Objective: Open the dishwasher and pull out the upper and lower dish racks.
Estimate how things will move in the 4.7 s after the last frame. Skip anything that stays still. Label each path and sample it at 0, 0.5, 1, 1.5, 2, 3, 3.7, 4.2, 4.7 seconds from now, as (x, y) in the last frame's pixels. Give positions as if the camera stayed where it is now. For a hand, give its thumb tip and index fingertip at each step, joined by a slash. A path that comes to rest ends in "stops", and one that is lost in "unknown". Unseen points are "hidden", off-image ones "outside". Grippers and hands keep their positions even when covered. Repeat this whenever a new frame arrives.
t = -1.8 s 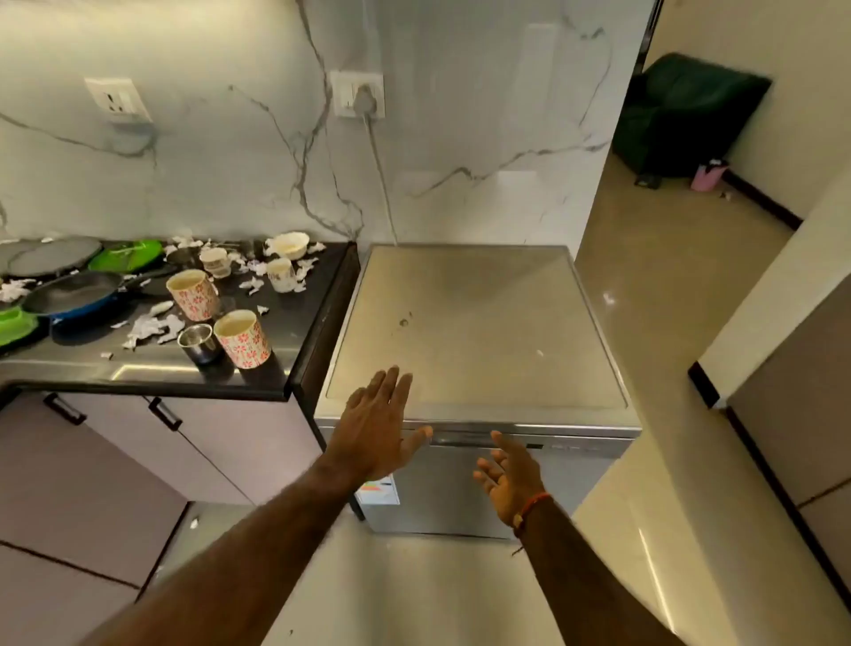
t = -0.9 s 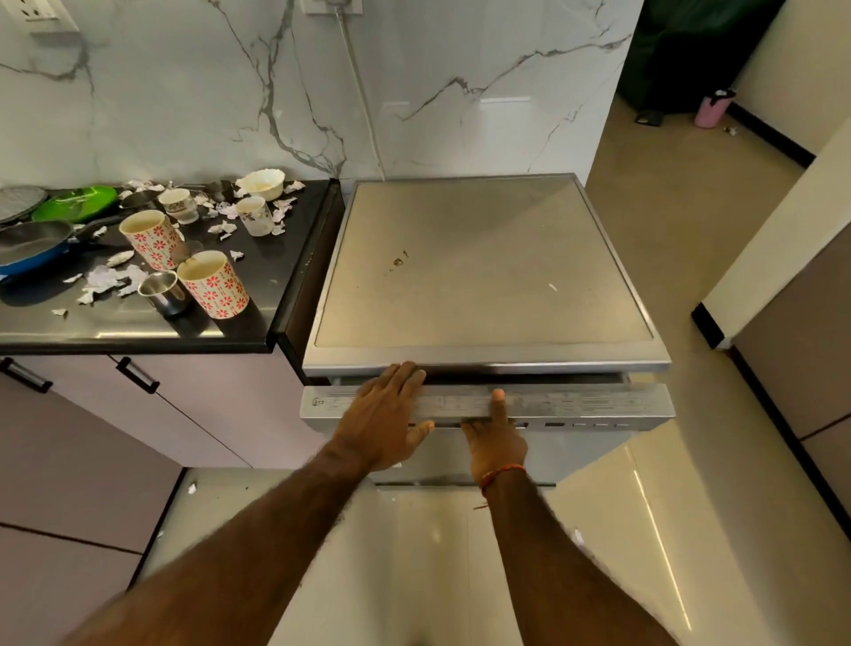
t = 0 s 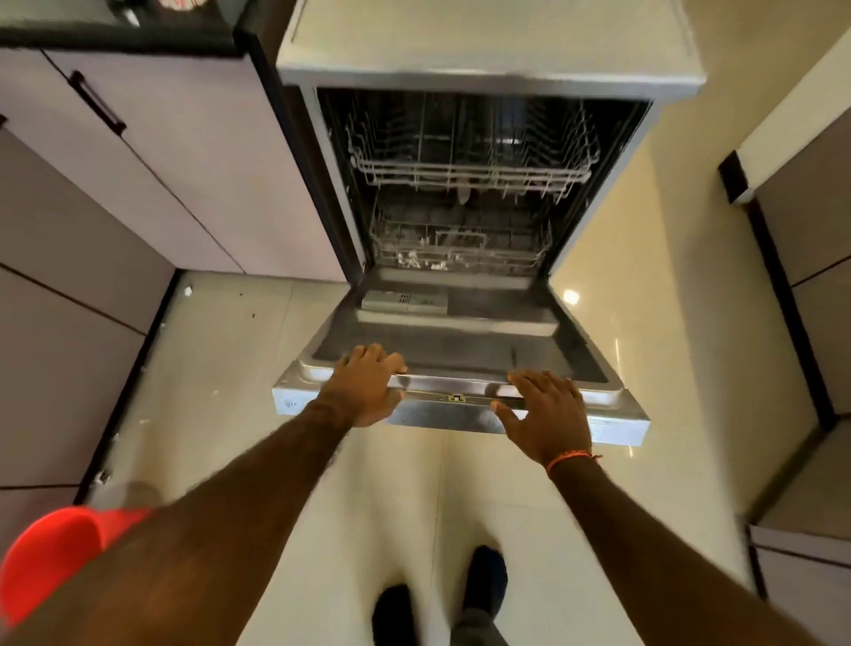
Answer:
steel dishwasher door: (459, 346) (450, 378) (449, 373) (447, 388) stops
lower wire dish rack: (459, 237) (459, 237) (459, 237) (459, 237) (461, 228) (452, 327) (449, 365) stops
upper wire dish rack: (468, 144) (468, 144) (468, 144) (468, 144) (468, 144) (468, 144) (468, 144) (466, 148) (468, 180)
left hand: (401, 393)/(401, 371) (406, 505)/(408, 467) (409, 493)/(406, 456) (427, 341)/(420, 307) (405, 267)/(415, 240) (387, 410)/(399, 398) (419, 338)/(417, 301) (421, 191)/(427, 147) (404, 248)/(425, 233)
right hand: (496, 405)/(512, 381) (483, 494)/(483, 491) (479, 493)/(477, 480) (510, 336)/(505, 312) (502, 267)/(493, 249) (507, 420)/(494, 412) (509, 339)/(503, 306) (527, 189)/(516, 160) (534, 258)/(525, 238)

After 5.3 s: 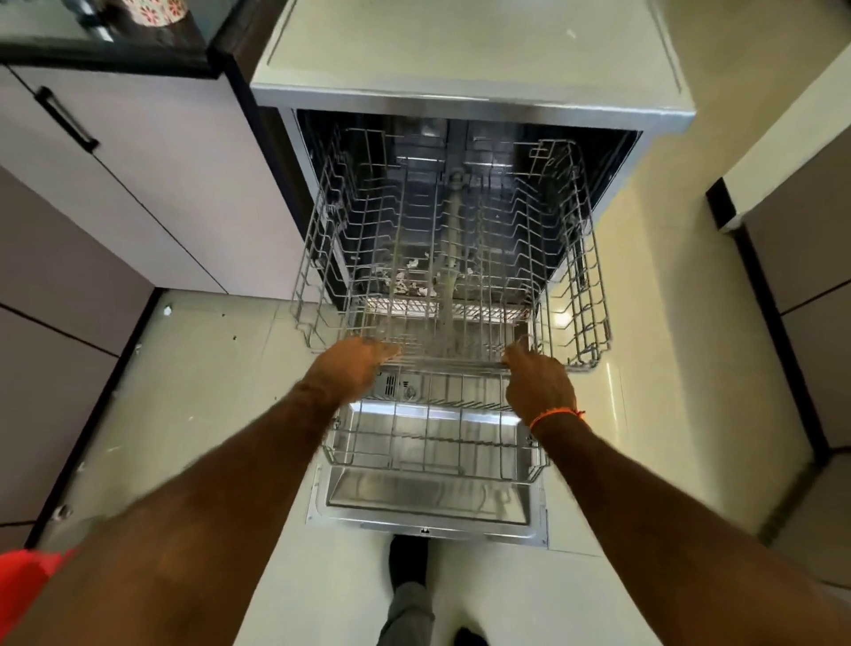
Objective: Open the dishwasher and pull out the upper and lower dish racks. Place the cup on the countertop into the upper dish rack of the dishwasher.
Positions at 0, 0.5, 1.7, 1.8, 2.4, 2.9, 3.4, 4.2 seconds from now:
upper wire dish rack: (449, 260) (451, 303) (443, 279) stops
red floral mug: (156, 11) (156, 11) (156, 11) (156, 11) (156, 11) (156, 11) outside (204, 200)
left hand: (369, 357)/(398, 340) (369, 427)/(397, 406) outside outside outside outside outside (167, 154)/(230, 144)
right hand: (522, 374)/(509, 357) (533, 448)/(518, 426) (120, 267)/(140, 188) (60, 228)/(93, 151) (34, 32)/outside outside outside (132, 165)/(218, 223)

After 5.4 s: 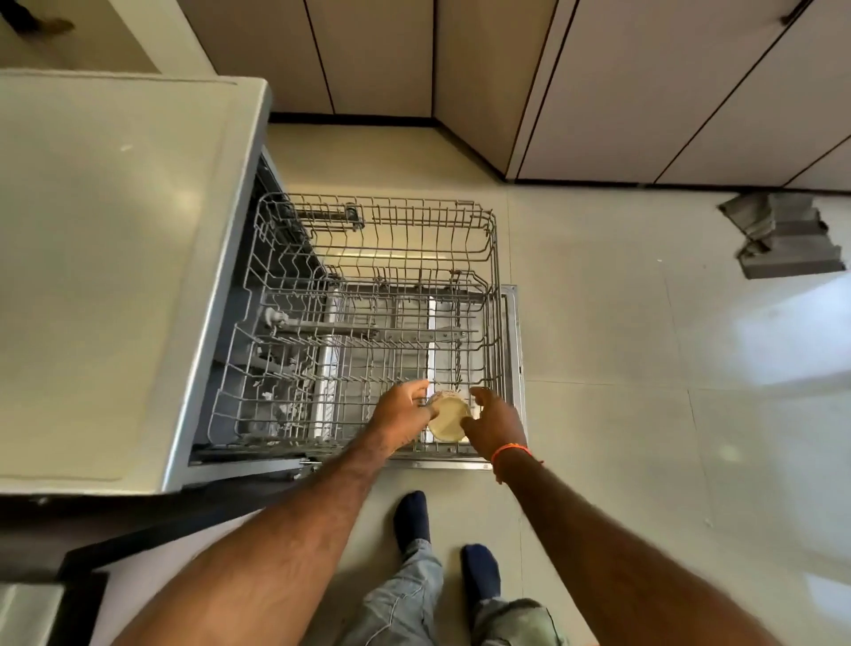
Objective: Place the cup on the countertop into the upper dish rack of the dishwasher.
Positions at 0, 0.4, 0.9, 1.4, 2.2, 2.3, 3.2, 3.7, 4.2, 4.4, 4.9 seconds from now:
red floral mug: outside outside outside outside outside outside (360, 400) (389, 408) (388, 415) stops
left hand: (434, 417)/(424, 383) (399, 448)/(357, 396) outside outside unknown
right hand: (465, 424)/(471, 391) (417, 434)/(406, 381) outside outside outside outside (362, 412)/(376, 354) (393, 415)/(400, 385) (400, 412)/(401, 395) (399, 408)/(402, 392) (324, 448)/(305, 418)

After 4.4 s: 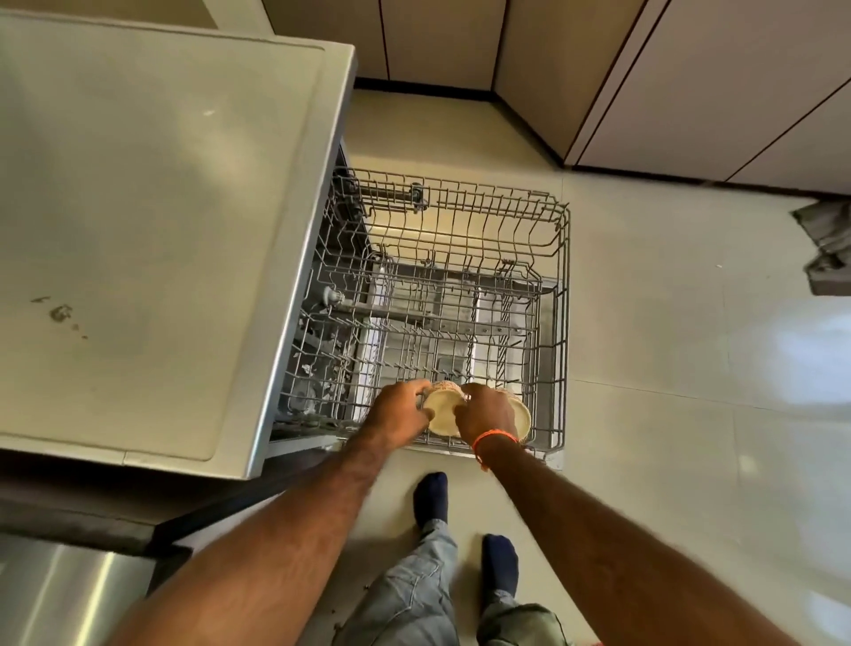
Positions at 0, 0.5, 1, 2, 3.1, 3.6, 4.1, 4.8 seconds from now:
small steel cup: outside outside outside outside (510, 355) (492, 358) stops
left hand: (431, 416)/(427, 382) (401, 473)/(374, 417) outside outside (496, 361)/(489, 337) (486, 359)/(486, 348) (485, 366)/(476, 340) (294, 530)/(222, 471)
right hand: (461, 406)/(462, 389) (409, 453)/(390, 419) outside outside (521, 363)/(527, 339) (506, 360)/(498, 347) (508, 364)/(510, 344) (335, 486)/(323, 441)

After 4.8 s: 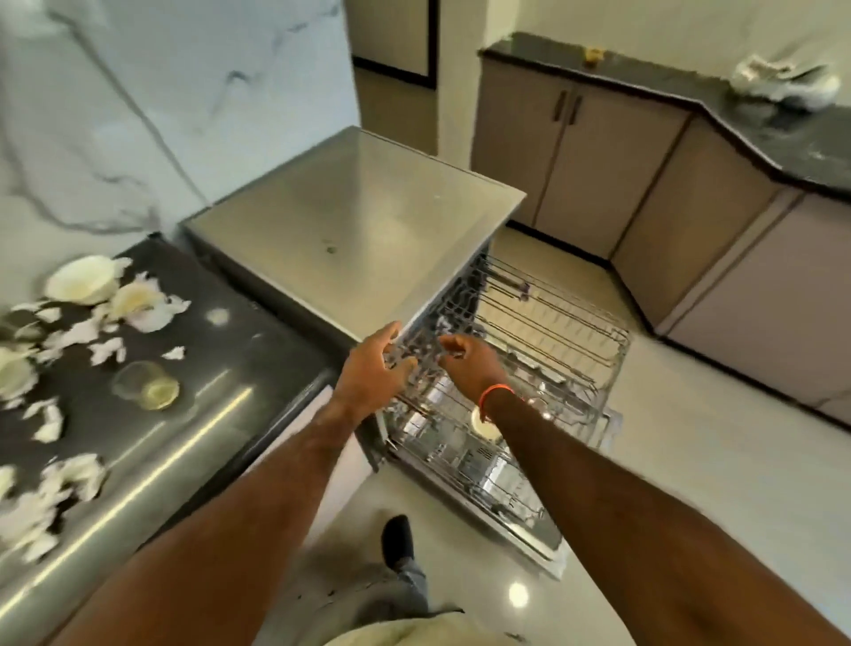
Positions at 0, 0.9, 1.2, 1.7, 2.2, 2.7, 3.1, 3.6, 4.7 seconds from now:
small clear glass: (145, 386) (147, 381) (185, 346) (413, 335) (512, 376) (507, 394) stops
left hand: (415, 361)/(396, 324) (163, 395)/(134, 365) (183, 349)/(182, 349) (398, 330)/(391, 317) (508, 371)/(506, 361) (507, 385)/(503, 380) (504, 386)/(502, 374) (498, 381)/(502, 363) (138, 325)/(107, 298)
right hand: (439, 359)/(439, 342) (161, 389)/(155, 362) (211, 378)/(213, 337) (409, 353)/(424, 320) (511, 377)/(522, 368) (519, 395)/(518, 386) (520, 398)/(523, 386) (521, 399)/(521, 378) (172, 316)/(170, 289)

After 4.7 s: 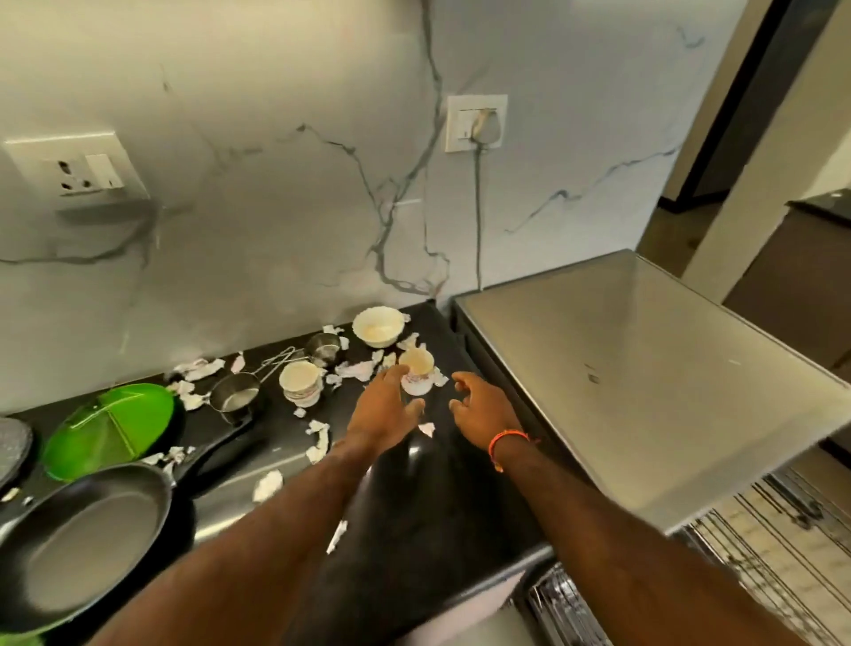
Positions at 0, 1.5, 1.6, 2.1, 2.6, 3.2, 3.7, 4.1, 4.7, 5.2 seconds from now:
small white patterned cup: (418, 370) (790, 589) (799, 612) (706, 623) (684, 621) outside hidden hidden hidden hidden
small white patterned cup: (302, 384) (302, 384) (302, 384) (302, 384) (302, 384) (302, 384) (302, 384) (302, 384) (309, 385) (369, 404)
left hand: (424, 403)/(408, 366) (786, 606)/(765, 561) (802, 640)/(777, 577) (701, 613)/(697, 595) (678, 615)/(681, 621) outside/(728, 603) (565, 539)/(546, 477) (380, 452)/(364, 400) (308, 403)/(287, 364) (360, 396)/(332, 378)
right hand: (452, 406)/(455, 376) (800, 629)/(823, 608) outside/(825, 630) (715, 634)/(717, 632) (687, 630)/(690, 638) outside/(754, 606) (600, 565)/(591, 496) (426, 476)/(424, 417) (330, 401)/(322, 363) (371, 425)/(372, 385)

